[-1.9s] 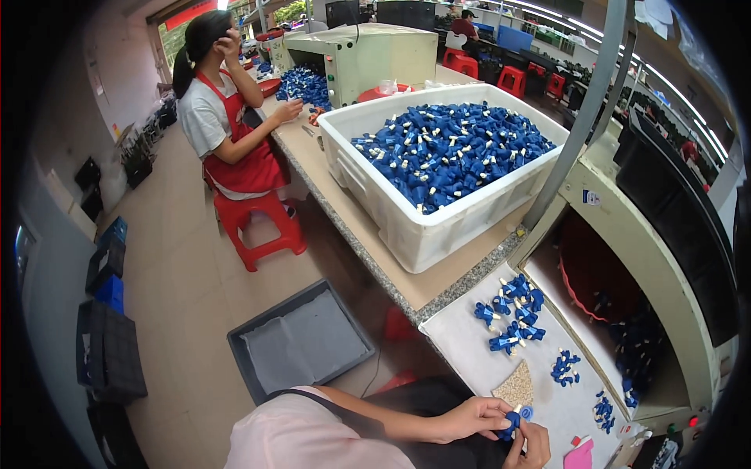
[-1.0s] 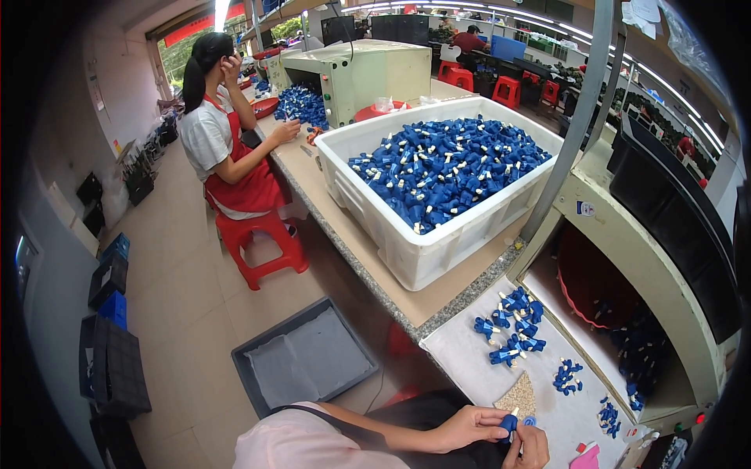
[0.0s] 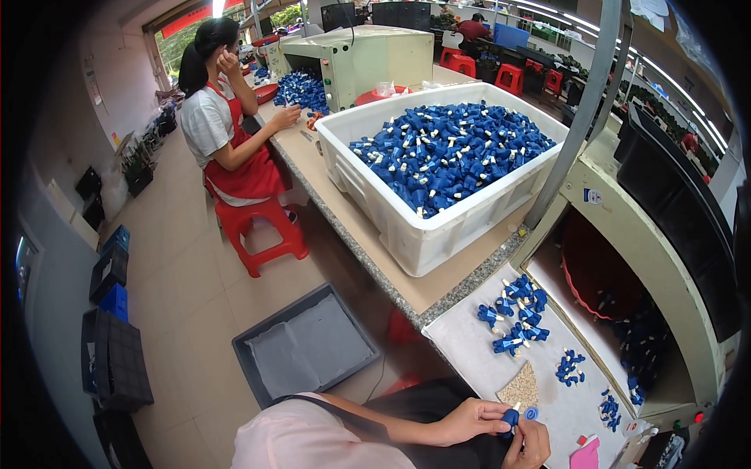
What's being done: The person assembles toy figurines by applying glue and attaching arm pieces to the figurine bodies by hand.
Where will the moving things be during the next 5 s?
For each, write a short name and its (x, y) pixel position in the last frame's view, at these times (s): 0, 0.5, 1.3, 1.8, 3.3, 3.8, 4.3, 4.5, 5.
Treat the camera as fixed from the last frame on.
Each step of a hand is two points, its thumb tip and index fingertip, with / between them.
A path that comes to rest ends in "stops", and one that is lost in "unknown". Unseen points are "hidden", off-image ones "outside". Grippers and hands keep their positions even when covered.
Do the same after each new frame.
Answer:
blue suited figurine body: (509, 419) (520, 419) (517, 416) (509, 422) (496, 408) (497, 410) (498, 413) (497, 415) (490, 414)
left hand: (503, 426)/(514, 412) (513, 429)/(526, 407) (504, 428)/(516, 412) (498, 414)/(517, 415) (497, 413)/(503, 402) (497, 411)/(504, 401) (497, 413)/(504, 404) (496, 415)/(505, 405) (489, 413)/(499, 403)
right hand: (521, 429)/(522, 420) (528, 430)/(531, 424) (523, 428)/(527, 419) (491, 431)/(536, 409) (599, 408)/(606, 409) (545, 432)/(545, 427) (543, 433)/(547, 427) (549, 437)/(553, 433) (537, 433)/(542, 425)

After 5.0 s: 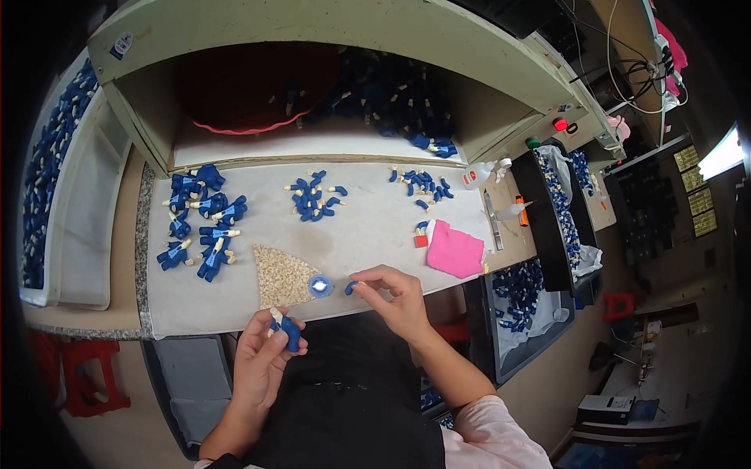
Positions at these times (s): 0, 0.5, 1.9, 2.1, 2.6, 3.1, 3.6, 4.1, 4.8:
blue suited figurine body: (285, 329) (291, 328) (299, 328) (298, 327) (303, 307) (339, 301) (354, 304) (274, 331) (282, 331)
small blue arm piece: (351, 287) (346, 282) (331, 280) (333, 279) (359, 304) (396, 317) (398, 314) (343, 280) (332, 279)
left hand: (282, 333)/(281, 310) (281, 329)/(288, 307) (289, 327)/(297, 308) (289, 327)/(296, 307) (315, 312)/(310, 287) (376, 314)/(356, 276) (381, 314)/(368, 282) (268, 325)/(272, 309) (272, 325)/(278, 310)
right hand: (359, 286)/(355, 275) (357, 283)/(353, 272) (344, 284)/(342, 277) (344, 283)/(344, 275) (368, 308)/(372, 298) (401, 322)/(410, 314) (399, 321)/(408, 313) (350, 284)/(354, 277) (343, 283)/(343, 276)

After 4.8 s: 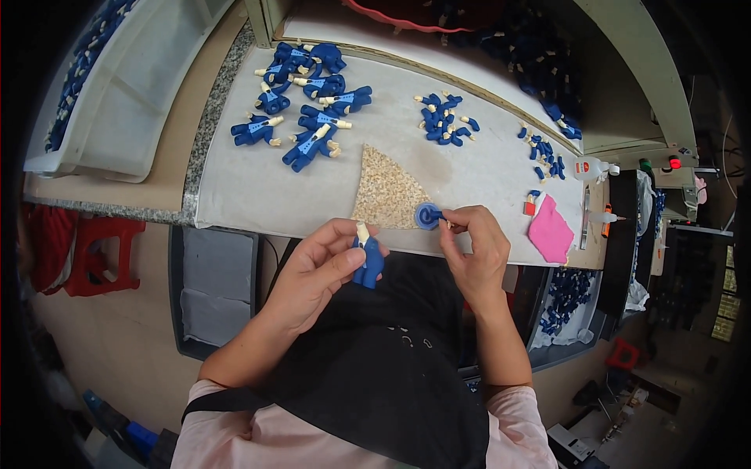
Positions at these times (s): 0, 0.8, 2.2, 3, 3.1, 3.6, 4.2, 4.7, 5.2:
blue suited figurine body: (367, 258) (366, 257) (364, 259) (367, 258) (366, 258) (438, 273) (454, 276) (452, 273) (447, 276)
small blue arm piece: (435, 216) (431, 215) hidden (440, 218) (440, 219) (470, 272) (472, 282) stops
left hand: (360, 248)/(368, 231) (356, 250)/(365, 234) (356, 251)/(365, 235) (356, 252)/(368, 233) (356, 252)/(367, 232) (426, 271)/(434, 252) (439, 290)/(446, 263) stops

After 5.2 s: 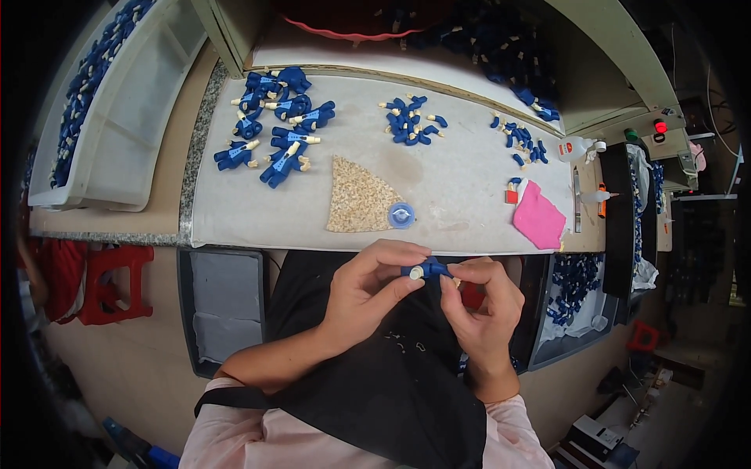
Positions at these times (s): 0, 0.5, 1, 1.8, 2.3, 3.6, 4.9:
blue suited figurine body: (422, 271) (420, 274) (420, 276) (418, 290) (413, 269) (413, 264) (442, 271)
left hand: (415, 284)/(420, 256) (410, 284)/(417, 261) (406, 283)/(413, 263) (407, 290)/(415, 276) (410, 275)/(412, 254) (411, 266)/(411, 245) unknown
right hand: (442, 279)/(456, 270) (440, 283)/(448, 270) (437, 286)/(441, 274) (437, 297)/(438, 291) (435, 275)/(440, 266) (436, 269)/(445, 265) (453, 277)/(462, 273)

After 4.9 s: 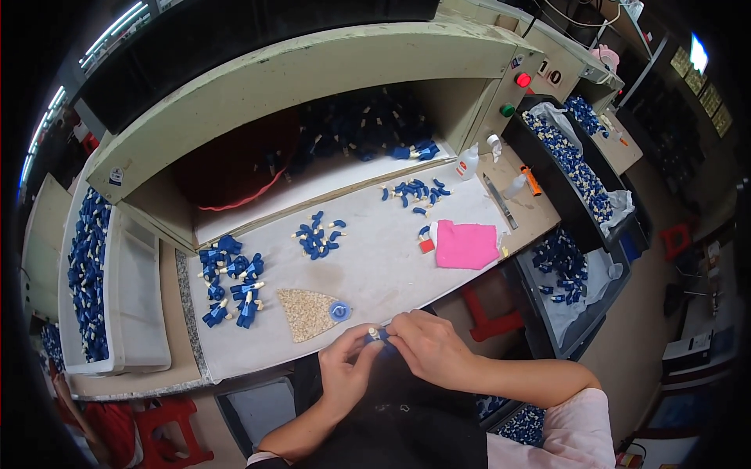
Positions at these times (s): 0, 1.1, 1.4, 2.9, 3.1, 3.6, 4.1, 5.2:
blue suited figurine body: (380, 339) (372, 334) (365, 325) (360, 333) (366, 335) (373, 335) (385, 336) (289, 284)
blue suited figurine: (244, 290) (244, 290) (244, 290) (244, 290) (244, 290) (244, 290) (244, 290) (272, 324)
right hand: (393, 339)/(396, 333) (393, 333)/(396, 329) (388, 329)/(389, 316) (380, 355)/(372, 341) (389, 354)/(382, 342) (383, 351)/(388, 338) (402, 343)/(405, 315) (295, 302)/(298, 255)

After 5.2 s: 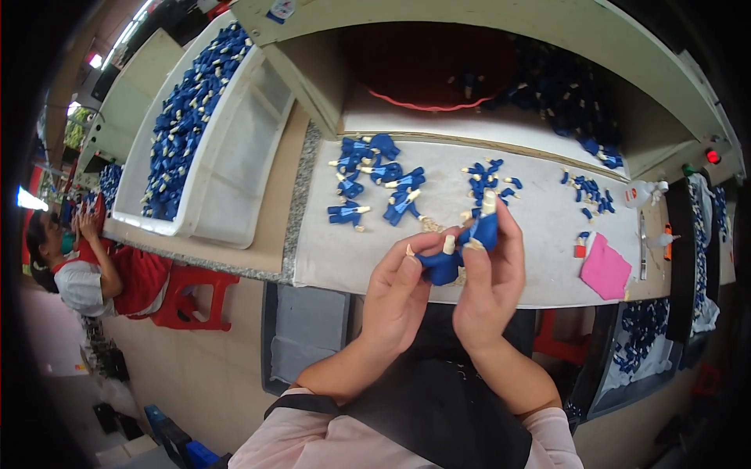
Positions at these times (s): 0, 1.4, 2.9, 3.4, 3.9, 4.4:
blue suited figurine body: (482, 227) (529, 227) (495, 285) (543, 246) stops
blue suited figurine: (439, 264) (375, 227) (354, 204) stops
blue suited figurine: (401, 206) (401, 206) (417, 223) (435, 238) (439, 242) (455, 264)
left hand: (403, 261)/(431, 238) (374, 237)/(368, 225) (402, 243)/(426, 216) (431, 258)/(423, 210) (443, 266)/(419, 221) (447, 274)/(443, 246)
right hand: (470, 248)/(491, 197) (517, 239)/(540, 201) (477, 301)/(504, 253) (543, 261)/(555, 232) (489, 298)/(515, 249) (472, 276)/(479, 258)

